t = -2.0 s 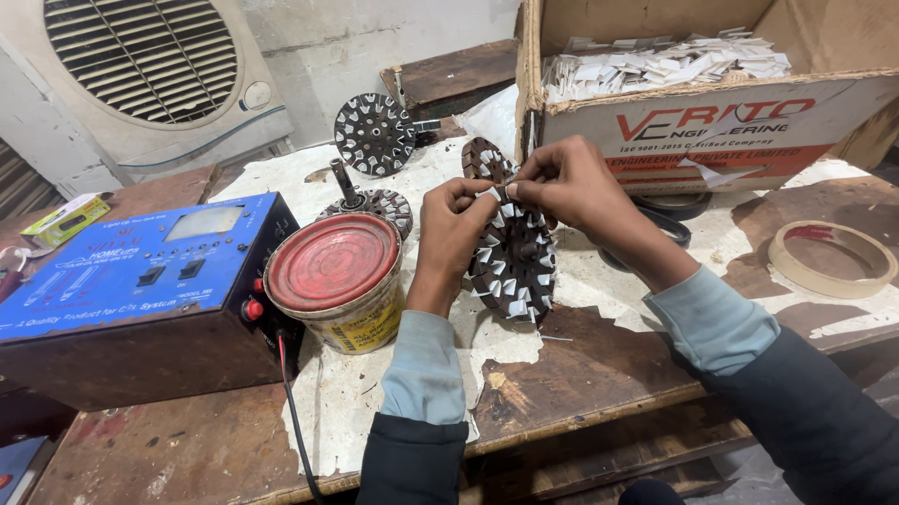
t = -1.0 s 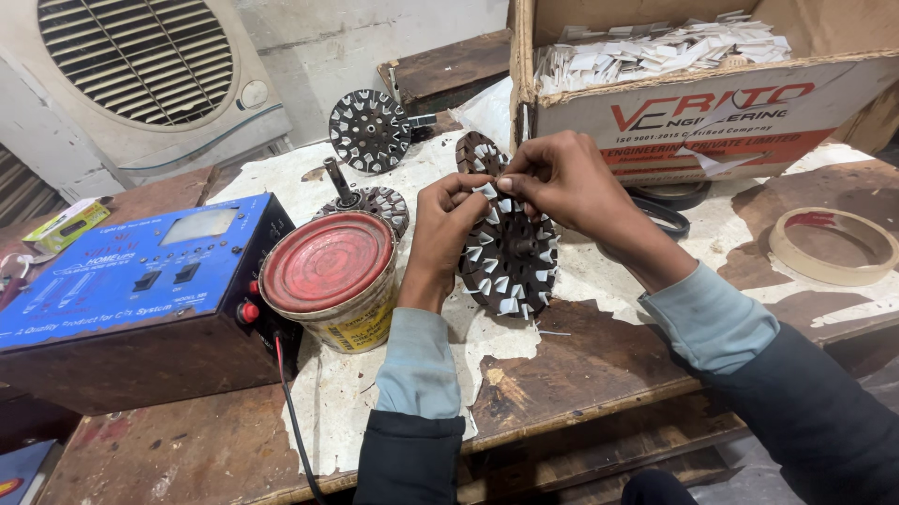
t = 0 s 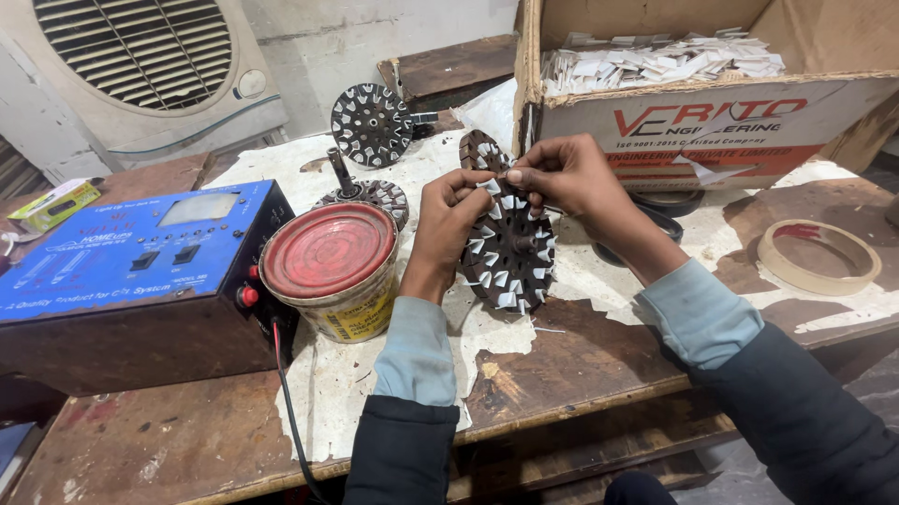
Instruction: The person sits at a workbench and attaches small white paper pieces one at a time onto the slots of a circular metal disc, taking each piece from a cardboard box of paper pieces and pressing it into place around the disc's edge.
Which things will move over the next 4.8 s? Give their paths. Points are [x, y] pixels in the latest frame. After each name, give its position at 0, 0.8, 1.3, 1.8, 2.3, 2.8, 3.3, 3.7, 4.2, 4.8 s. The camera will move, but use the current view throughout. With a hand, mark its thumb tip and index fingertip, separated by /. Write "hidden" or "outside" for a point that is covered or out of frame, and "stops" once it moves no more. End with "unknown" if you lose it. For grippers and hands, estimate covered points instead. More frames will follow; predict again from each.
right hand: [510, 175]/[513, 179] [509, 175]/[515, 181] [506, 178]/[514, 187] [511, 165]/[510, 189] [629, 40]/[652, 5] [632, 96]/[621, 77] [630, 91]/[635, 77] [638, 78]/[638, 67] [622, 73]/[640, 56] [628, 56]/[629, 51]

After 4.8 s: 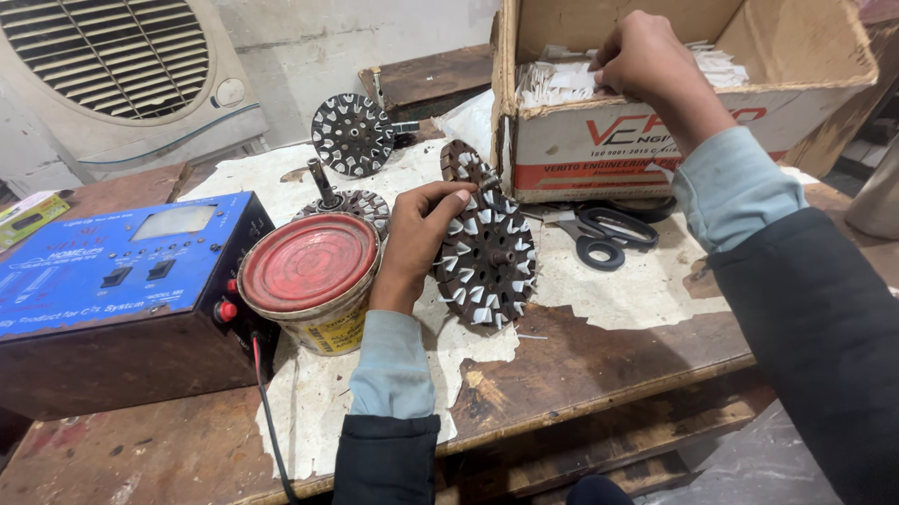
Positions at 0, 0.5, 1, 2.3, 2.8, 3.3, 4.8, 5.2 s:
small white paper piece: [596, 79] [437, 185] [453, 173] outside hidden hidden hidden hidden
small white paper piece: hidden hidden hidden hidden hidden [611, 53] [486, 185] [490, 192]
left hand: [464, 198]/[474, 190] [451, 179]/[453, 165] [443, 170]/[445, 167] [458, 173]/[471, 174] [464, 184]/[482, 189] [465, 184]/[482, 189] [460, 187]/[468, 206] [457, 194]/[476, 195]
right hand: [601, 69]/[603, 64] [490, 172]/[482, 160] [475, 179]/[473, 166] [599, 20]/[601, 6] [616, 107]/[613, 95] [631, 24]/[627, 14] [499, 181]/[488, 169] [501, 184]/[490, 175]

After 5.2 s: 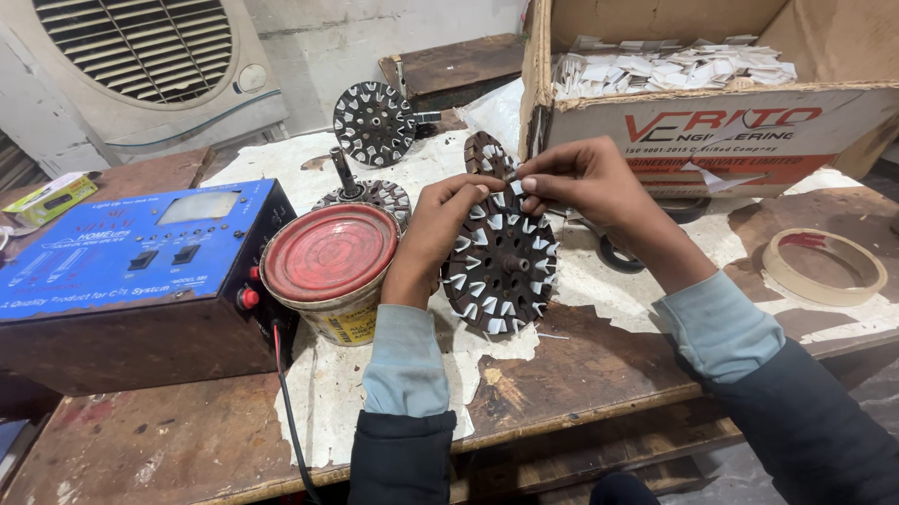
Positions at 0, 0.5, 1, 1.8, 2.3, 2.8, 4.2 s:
slotted metal disc with shaft and paper inserts: [500, 265] [503, 262] [510, 245] [507, 236] stops
small white paper piece: [517, 187] [531, 181] [525, 179] [496, 197] stops
left hand: [482, 188]/[501, 190] [498, 202]/[499, 209] [482, 190]/[482, 193] [458, 161]/[475, 194] [459, 170]/[468, 201] stops
right hand: [529, 180]/[517, 169] [537, 166]/[532, 166] [537, 166]/[529, 162] [522, 203]/[499, 187] [524, 208]/[500, 185] [508, 209]/[497, 186] [523, 196]/[503, 177]

